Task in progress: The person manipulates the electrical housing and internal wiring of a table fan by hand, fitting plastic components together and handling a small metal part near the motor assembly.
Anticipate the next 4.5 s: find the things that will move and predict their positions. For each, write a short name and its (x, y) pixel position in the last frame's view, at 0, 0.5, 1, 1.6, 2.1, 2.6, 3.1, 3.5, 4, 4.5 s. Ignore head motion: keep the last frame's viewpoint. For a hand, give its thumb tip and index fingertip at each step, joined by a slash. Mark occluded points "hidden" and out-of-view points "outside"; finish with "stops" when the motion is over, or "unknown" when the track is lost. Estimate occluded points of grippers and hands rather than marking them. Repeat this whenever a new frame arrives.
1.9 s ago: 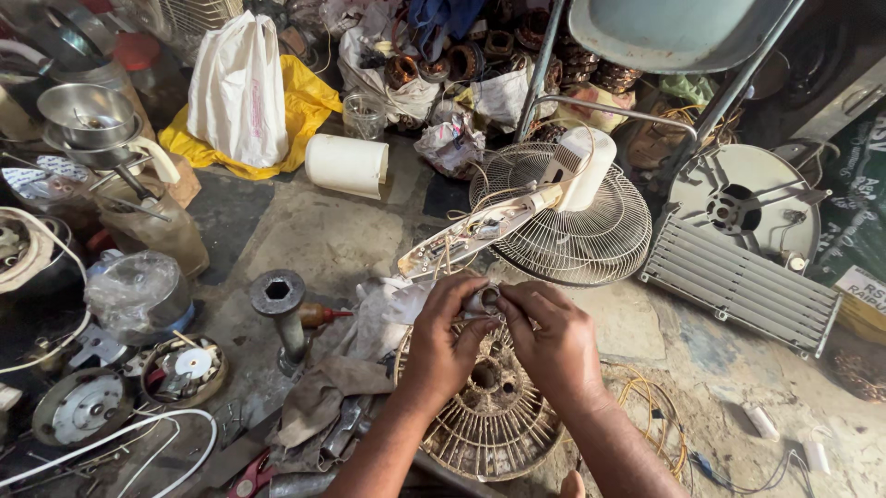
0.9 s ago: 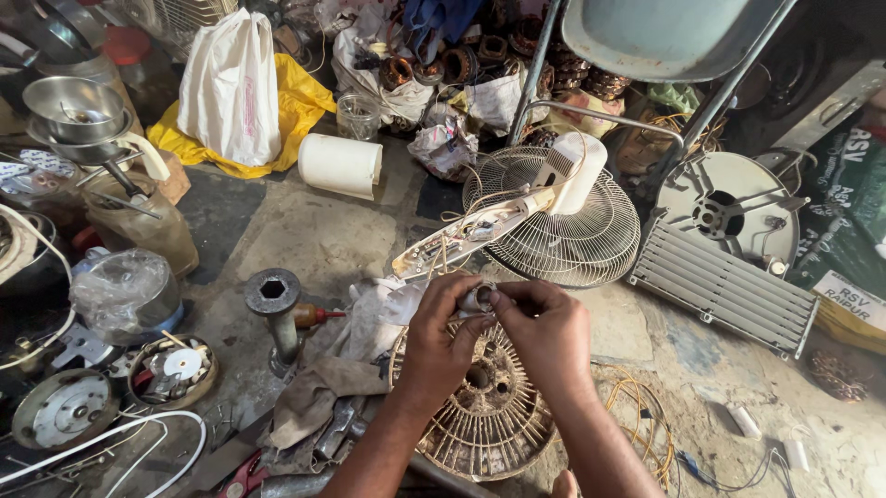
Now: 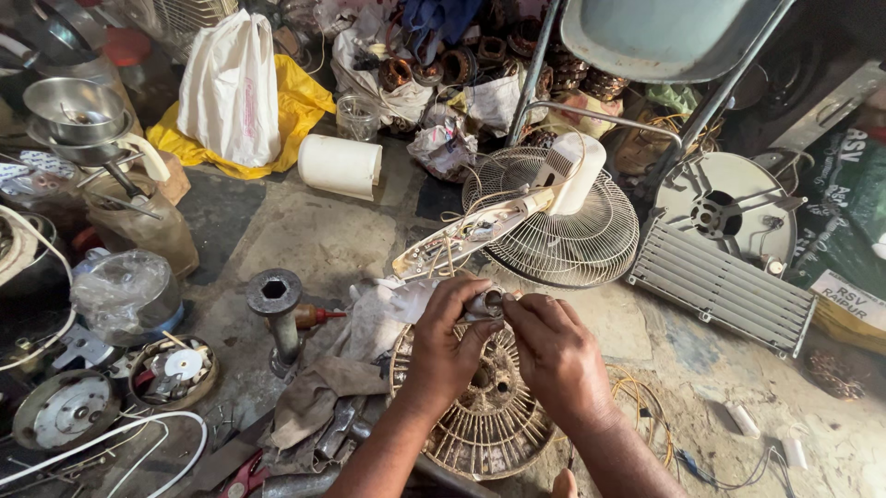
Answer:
white plastic fan housing cover with tubular end: (480, 304) (471, 292) (470, 295) (470, 295) (465, 290) (467, 291) (466, 293) stops
left hand: (495, 323)/(490, 283) (484, 311)/(473, 270) (490, 314)/(478, 272) (489, 316)/(479, 273) (483, 311)/(475, 268) (486, 312)/(477, 269) (483, 312)/(473, 273) stops
right hand: (515, 325)/(507, 303) (535, 292)/(525, 295) (498, 293)/(500, 281) (498, 288)/(498, 281) (503, 300)/(494, 287) (516, 306)/(500, 284) (522, 305)/(511, 294) (541, 285)/(533, 290) (528, 287)/(525, 284) (490, 293)/(497, 286)

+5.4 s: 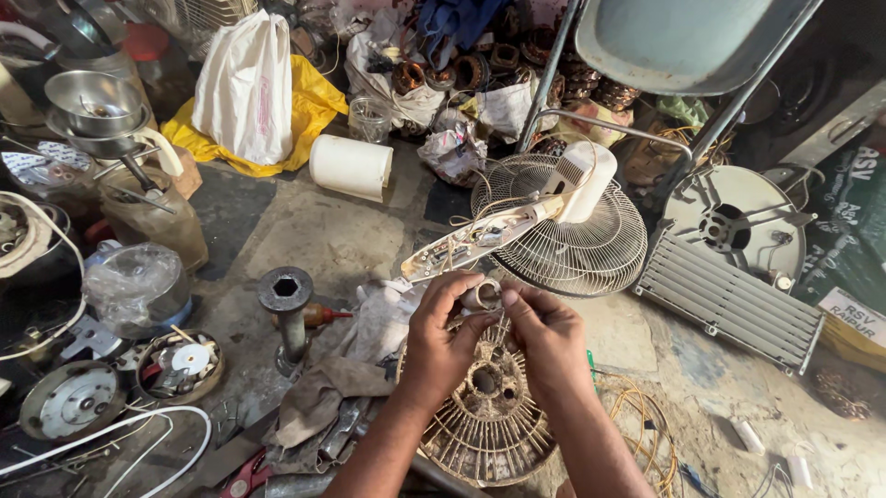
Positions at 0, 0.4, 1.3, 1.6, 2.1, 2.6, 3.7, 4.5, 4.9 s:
white plastic fan housing cover with tubular end: (475, 296) (476, 298) (484, 307) (483, 300) (483, 305) (490, 310) (487, 300) (459, 325) (465, 328)
left hand: (490, 315)/(481, 276) (492, 317)/(482, 276) (498, 324)/(495, 284) (499, 321)/(492, 279) (503, 326)/(498, 281) (510, 332)/(510, 291) (500, 322)/(491, 270) (520, 380)/(514, 332) (529, 391)/(526, 348)
right hand: (506, 297)/(500, 285) (513, 296)/(507, 284) (501, 300)/(512, 292) (506, 307)/(509, 291) (545, 317)/(502, 298) (539, 321)/(511, 307) (593, 399)/(582, 385) (598, 446)/(588, 431) (586, 439)/(574, 422)

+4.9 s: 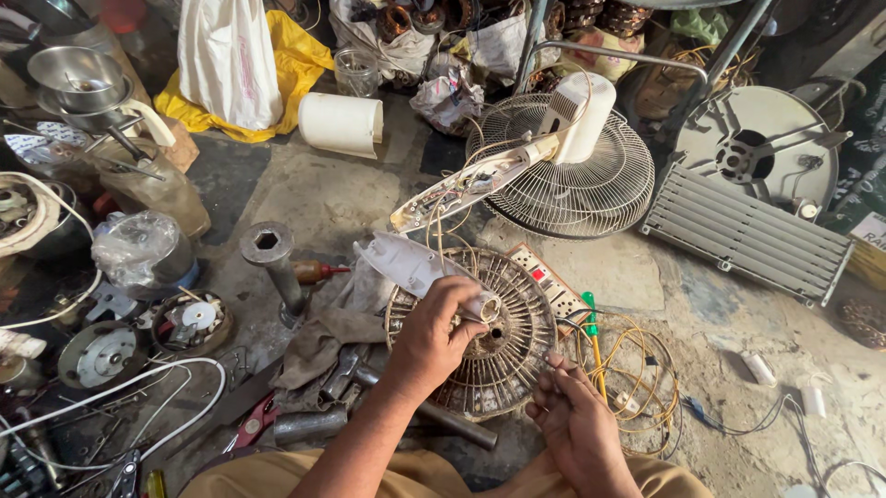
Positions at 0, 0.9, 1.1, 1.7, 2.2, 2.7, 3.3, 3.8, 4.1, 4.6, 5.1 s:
white plastic fan housing cover with tubular end: (418, 268) (411, 271) (408, 270) (412, 264) (405, 263) (385, 247) (393, 250) (383, 263) (394, 270) (405, 274) (406, 276)
small thin metal clip: hidden (551, 373) (561, 371) (535, 364) (487, 335) (443, 315) (454, 278) (468, 291) (484, 314) stops
left hand: (487, 326)/(478, 284) (488, 335)/(480, 295) (484, 331)/(478, 290) (433, 285)/(407, 240) (427, 286)/(400, 239) (399, 264)/(381, 224) (406, 271)/(387, 227) (450, 308)/(437, 257) (462, 320)/(452, 270) (470, 335)/(467, 282) (468, 335)/(466, 284)
right hand: (560, 372)/(548, 357) (565, 384)/(558, 368) (576, 381)/(560, 370) (547, 369)/(523, 370) (499, 344)/(494, 331) (456, 316)/(451, 310) (461, 281)/(445, 289) (482, 292)/(463, 300) (500, 316)/(487, 317) (493, 320)/(487, 312) (488, 321)/(482, 317)

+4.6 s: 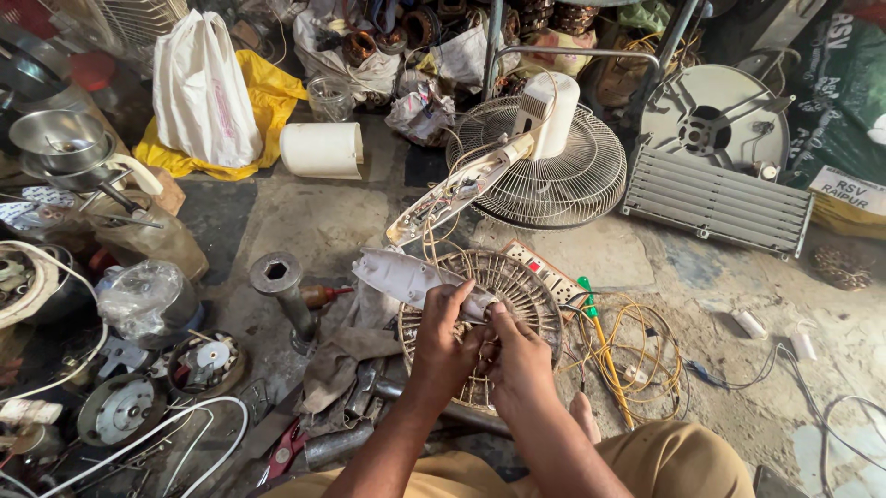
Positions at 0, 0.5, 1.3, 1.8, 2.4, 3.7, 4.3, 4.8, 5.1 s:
left hand: (482, 330)/(473, 280) (481, 330)/(473, 281) (475, 336)/(477, 288) (474, 333)/(478, 289) (471, 336)/(490, 300) (481, 334)/(486, 298) (484, 334)/(491, 310) stops
right hand: (501, 313)/(494, 307) (497, 315)/(491, 312) (496, 316)/(483, 322) (501, 321)/(497, 329) (496, 323)/(484, 321) (488, 348)/(488, 320) (486, 347)/(484, 324) (485, 334)/(488, 328) (495, 334)/(493, 326)

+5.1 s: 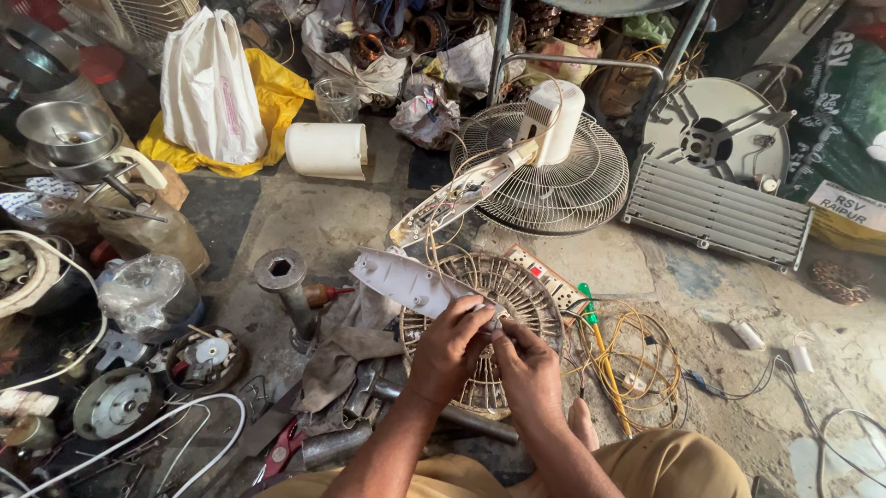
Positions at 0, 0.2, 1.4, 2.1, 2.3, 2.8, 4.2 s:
white plastic fan housing cover with tubular end: (413, 285) (412, 285) (423, 280) (411, 276) (415, 280) (459, 287) (418, 260)
small thin metal clip: hidden hidden (509, 323) (477, 293) hidden hidden hidden
left hand: (485, 334)/(491, 306) (482, 334)/(494, 302) (484, 326)/(479, 288) (475, 314)/(474, 280) (476, 313)/(470, 282) (471, 306)/(468, 275) (426, 281)/(404, 239)
right hand: (497, 334)/(495, 327) (498, 336)/(496, 327) (530, 325)/(524, 325) (483, 295)/(476, 290) (483, 296)/(476, 295) (478, 283)/(476, 291) (442, 263)/(447, 242)

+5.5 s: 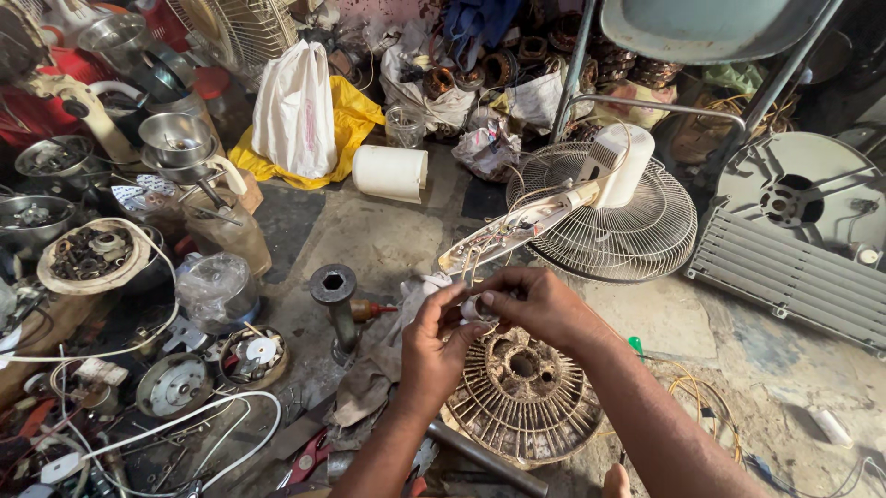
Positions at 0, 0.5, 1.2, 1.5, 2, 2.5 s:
left hand: (483, 325)/(468, 289) (479, 319)/(470, 297) (475, 316)/(468, 288) (472, 316)/(452, 271) (468, 319)/(464, 278) (473, 320)/(461, 278)
right hand: (484, 300)/(480, 295) (480, 297)/(473, 292) (480, 295)/(473, 285) (491, 291)/(476, 266) (488, 298)/(481, 285) (488, 293)/(486, 288)

